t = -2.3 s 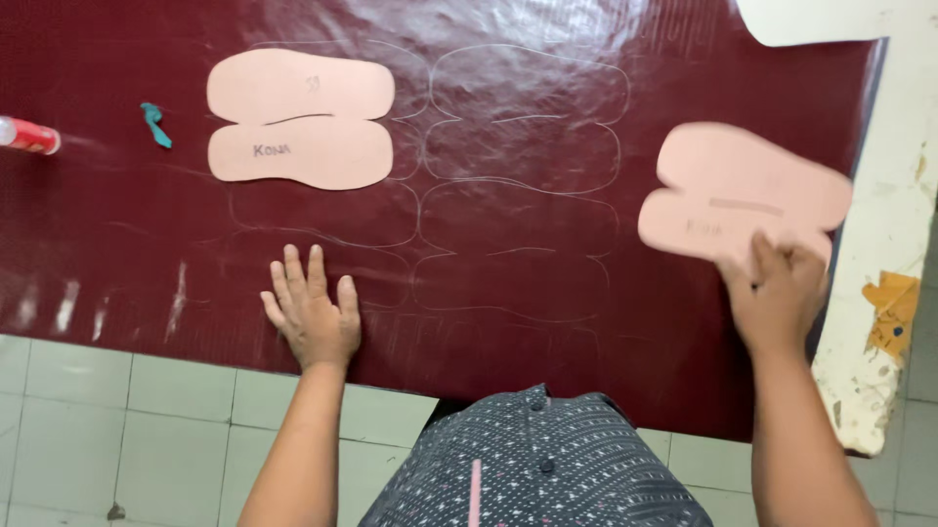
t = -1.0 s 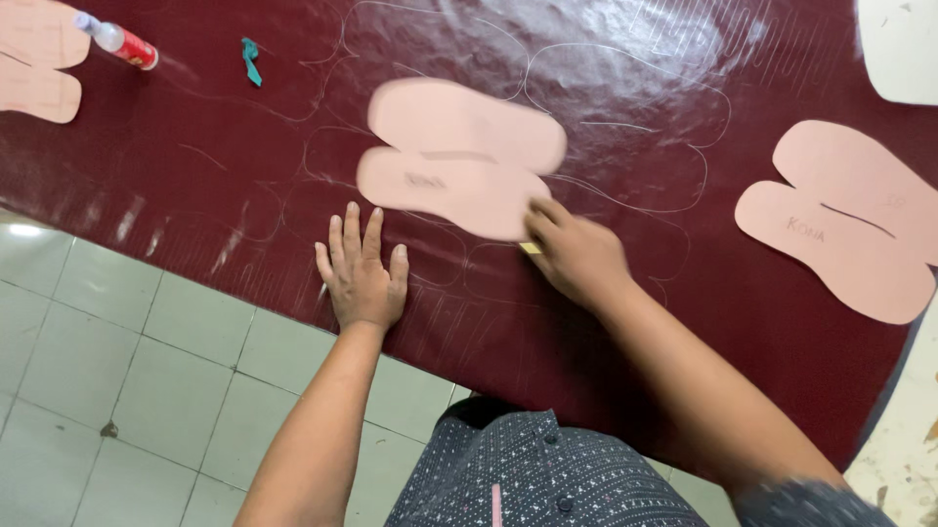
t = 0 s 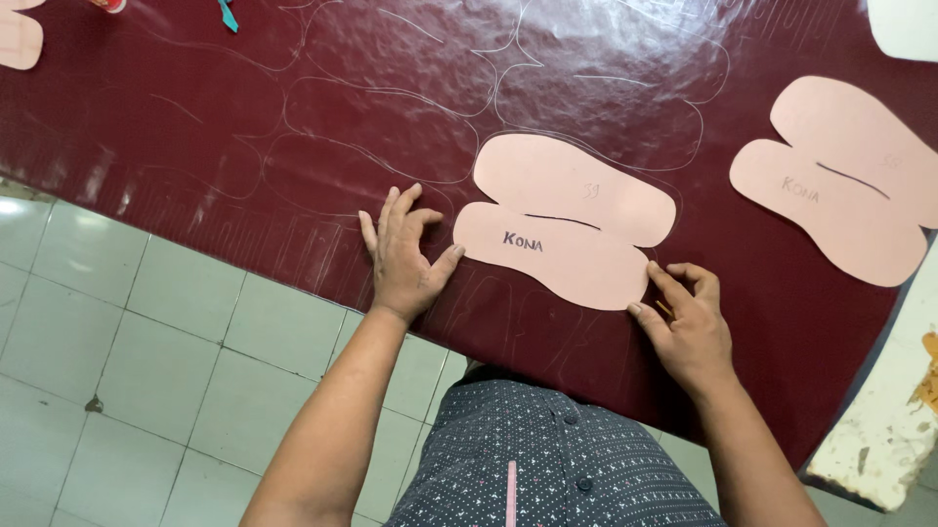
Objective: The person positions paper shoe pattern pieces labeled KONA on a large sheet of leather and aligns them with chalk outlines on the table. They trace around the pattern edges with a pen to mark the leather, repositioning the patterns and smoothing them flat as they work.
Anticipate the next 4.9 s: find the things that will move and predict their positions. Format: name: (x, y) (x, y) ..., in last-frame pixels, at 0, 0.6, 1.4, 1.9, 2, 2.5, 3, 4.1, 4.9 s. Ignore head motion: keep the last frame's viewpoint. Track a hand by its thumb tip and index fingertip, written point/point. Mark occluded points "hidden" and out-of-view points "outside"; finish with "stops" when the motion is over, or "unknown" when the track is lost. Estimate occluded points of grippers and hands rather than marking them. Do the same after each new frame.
pink insole pattern with bold KONA 39 label: (564, 222) (552, 221) (543, 220) (546, 225) (545, 226) (545, 232) (536, 235) (541, 232) (522, 15)
pink insole pattern with faint KONA 38 label: (847, 180) (847, 180) (847, 180) (847, 180) (841, 198) (764, 292) (756, 302) (776, 222) (776, 222)
left hand: (464, 248)/(443, 223) (450, 246)/(427, 223) (446, 251)/(441, 224) (455, 256)/(449, 229) (455, 258)/(449, 231) (457, 266)/(451, 238) (456, 266)/(450, 242) (438, 262)/(436, 227) (60, 5)/outside
right hand: (633, 308)/(652, 269) (621, 306)/(638, 267) (619, 302)/(634, 267) (717, 261)/(740, 233) (765, 239)/(812, 208) (715, 341)/(734, 317) (711, 350)/(728, 326) (572, 320)/(594, 282) (377, 45)/(390, 18)

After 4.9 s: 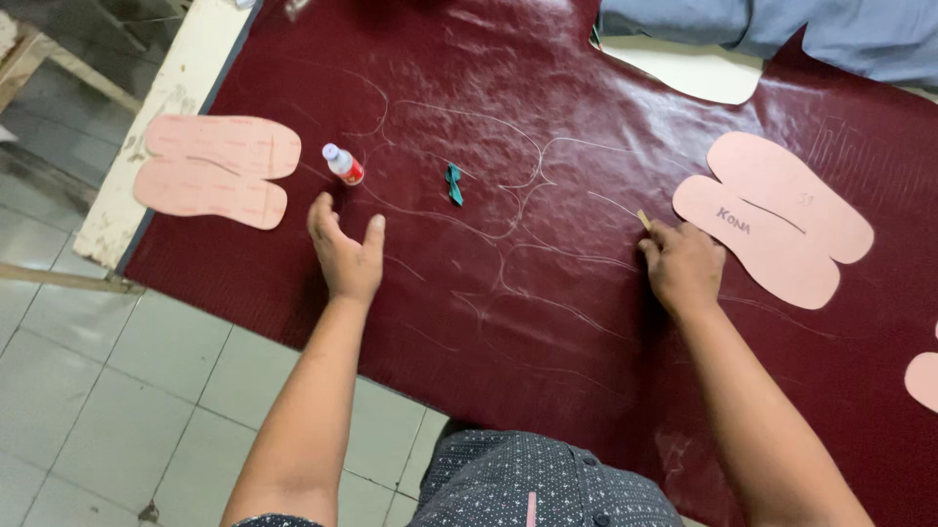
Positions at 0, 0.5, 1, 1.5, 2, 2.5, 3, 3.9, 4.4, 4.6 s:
small plastic bottle with red label: (343, 164) (332, 167) (422, 282) (544, 254) (562, 255) (596, 352) (659, 389) (647, 363) (528, 326) (523, 330)
small teal cloth scrap: (454, 184) (442, 183) (597, 345) (682, 459) (692, 486) (702, 447) (685, 405) (659, 387) (715, 362) (759, 370)
thin gold pen refill: (643, 221) (595, 224) stops
left hand: (383, 210)/(320, 177) (360, 145)/(319, 121) (447, 285)/(439, 258) (567, 280)/(564, 240) (596, 287)/(589, 254) (640, 391)/(640, 353) (706, 432)/(731, 394) (690, 394)/(720, 361) (583, 347)/(577, 315) (576, 347)/(569, 315)
right hand: (636, 240)/(648, 219) (446, 211)/(430, 179) (585, 336)/(600, 323) (702, 453)/(697, 443) (713, 492)/(712, 467) (743, 462)/(729, 441) (740, 436)/(732, 417) (707, 402)/(698, 387) (753, 370)/(749, 369) (777, 369)/(772, 375)

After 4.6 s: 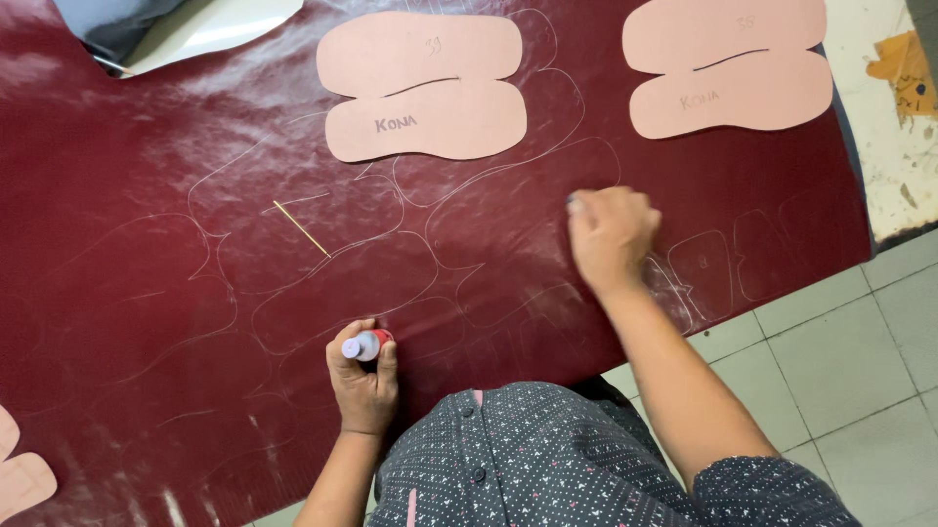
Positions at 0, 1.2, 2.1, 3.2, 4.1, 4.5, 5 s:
small plastic bottle with red label: (368, 346) (367, 359) (364, 365) (377, 355) (385, 342) stops
small teal cloth scrap: (573, 203) (594, 206) (572, 173) (480, 196) (439, 221) (440, 225) (463, 244)
left hand: (393, 343)/(361, 325) (394, 357)/(356, 335) (392, 363)/(355, 343) (404, 352)/(367, 332) (413, 341)/(375, 320) (416, 334)/(376, 314) (412, 332)/(374, 312)
right hand: (560, 212)/(562, 219) (599, 212)/(598, 210) (586, 171)/(592, 184) (484, 199)/(484, 195) (447, 225)/(443, 217) (450, 236)/(442, 228) (470, 254)/(465, 249)

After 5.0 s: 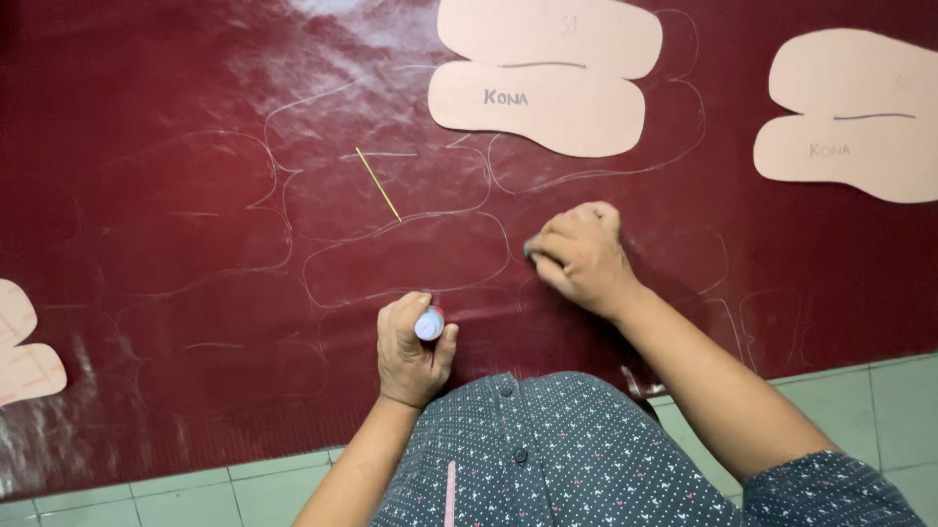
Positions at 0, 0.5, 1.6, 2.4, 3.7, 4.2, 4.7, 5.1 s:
small plastic bottle with red label: (429, 322) (428, 329) (424, 318) (419, 314) (406, 309) (400, 306) stops
small teal cloth scrap: (529, 247) (531, 275) (525, 279) (554, 302) (613, 299) (567, 305) (617, 300) (592, 301)
left hand: (456, 324)/(426, 297) (455, 328)/(426, 300) (451, 321)/(424, 294) (447, 318)/(420, 289) (434, 312)/(406, 282) (427, 309)/(398, 280) stops
right hand: (533, 259)/(530, 253) (541, 276)/(541, 272) (532, 299)/(527, 288) (548, 325)/(545, 318) (615, 315)/(618, 308) (577, 311)/(582, 320) (633, 311)/(633, 308) (604, 315)/(602, 315)

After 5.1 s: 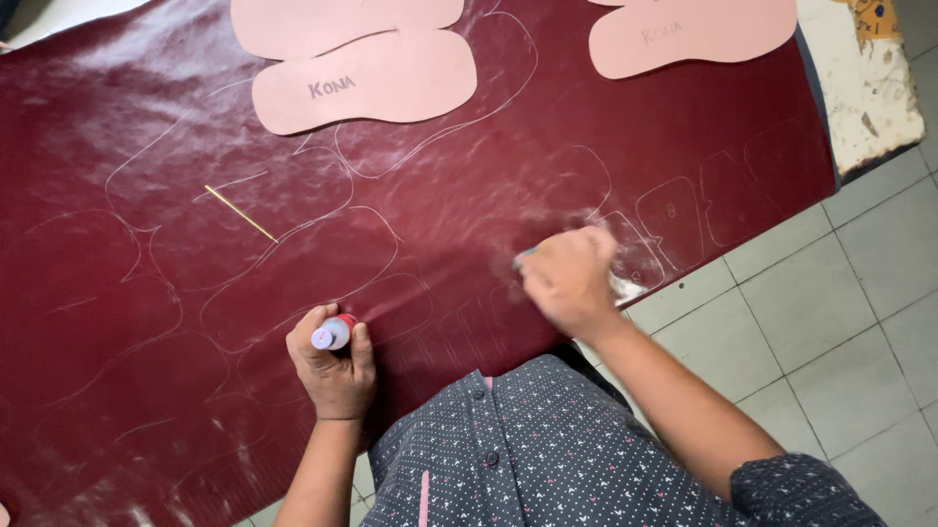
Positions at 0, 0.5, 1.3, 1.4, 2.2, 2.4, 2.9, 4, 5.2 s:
pink insole pattern with bold KONA 39 label: (358, 44) (358, 44) (358, 44) (358, 44) (358, 44) (358, 44) (353, 58) (526, 196) (529, 193)
small plastic bottle with red label: (333, 334) (330, 336) (333, 340) (335, 339) (301, 339) (305, 337) (316, 326) (337, 316) (337, 316)
small teal cloth scrap: (523, 261) (595, 214) (557, 189) (597, 148) (620, 179) (556, 159) (360, 233) stops
thin gold pen refill: (240, 214) (240, 214) (240, 214) (240, 214) (240, 214) (240, 214) (240, 214) (240, 214) (637, 173)
left hand: (363, 326)/(323, 307) (360, 329)/(319, 311) (361, 332)/(322, 316) (363, 334)/(324, 315) (329, 331)/(285, 318) (331, 333)/(291, 317) (338, 323)/(290, 310) (446, 355)/(410, 340) (457, 329)/(433, 312)
right hand: (532, 270)/(531, 271) (595, 224)/(593, 225) (574, 177)/(579, 186) (586, 160)/(595, 174) (615, 187)/(614, 182) (549, 171)/(551, 165) (377, 99)/(370, 22) (352, 204)/(324, 173) (621, 203)/(625, 159)

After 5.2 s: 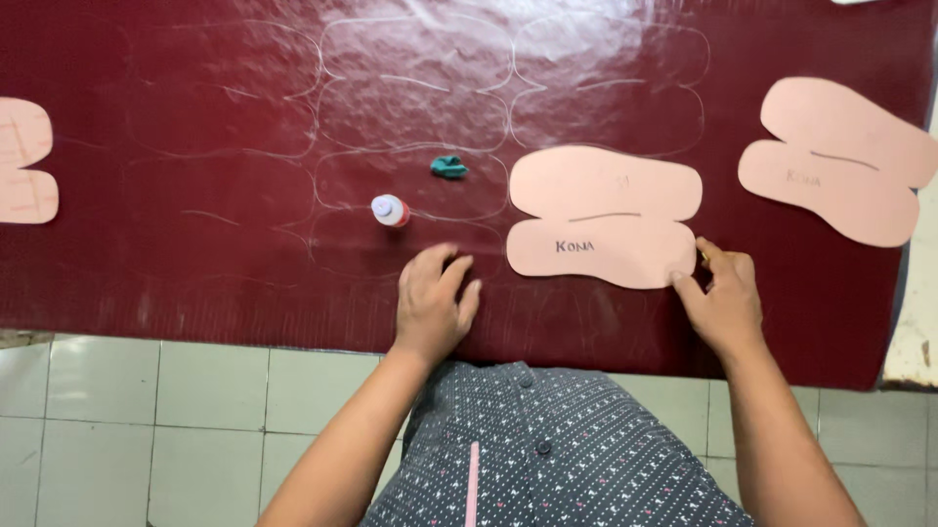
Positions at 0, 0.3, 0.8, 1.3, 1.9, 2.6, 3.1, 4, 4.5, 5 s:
left hand: (477, 286)/(467, 258) (508, 274)/(504, 234) (507, 273)/(499, 235) (512, 270)/(507, 238) (512, 271)/(507, 240) (513, 274)/(506, 242) (513, 271)/(508, 240) (513, 269)/(492, 237) (516, 273)/(511, 242) (516, 273)/(510, 243)
right hand: (674, 272)/(697, 240) (663, 275)/(696, 235) (662, 278)/(695, 238) (666, 278)/(697, 242) (661, 284)/(696, 241) (666, 287)/(695, 245) (669, 289)/(698, 248) (669, 288)/(699, 246) (685, 288)/(697, 251) (685, 288)/(695, 251)

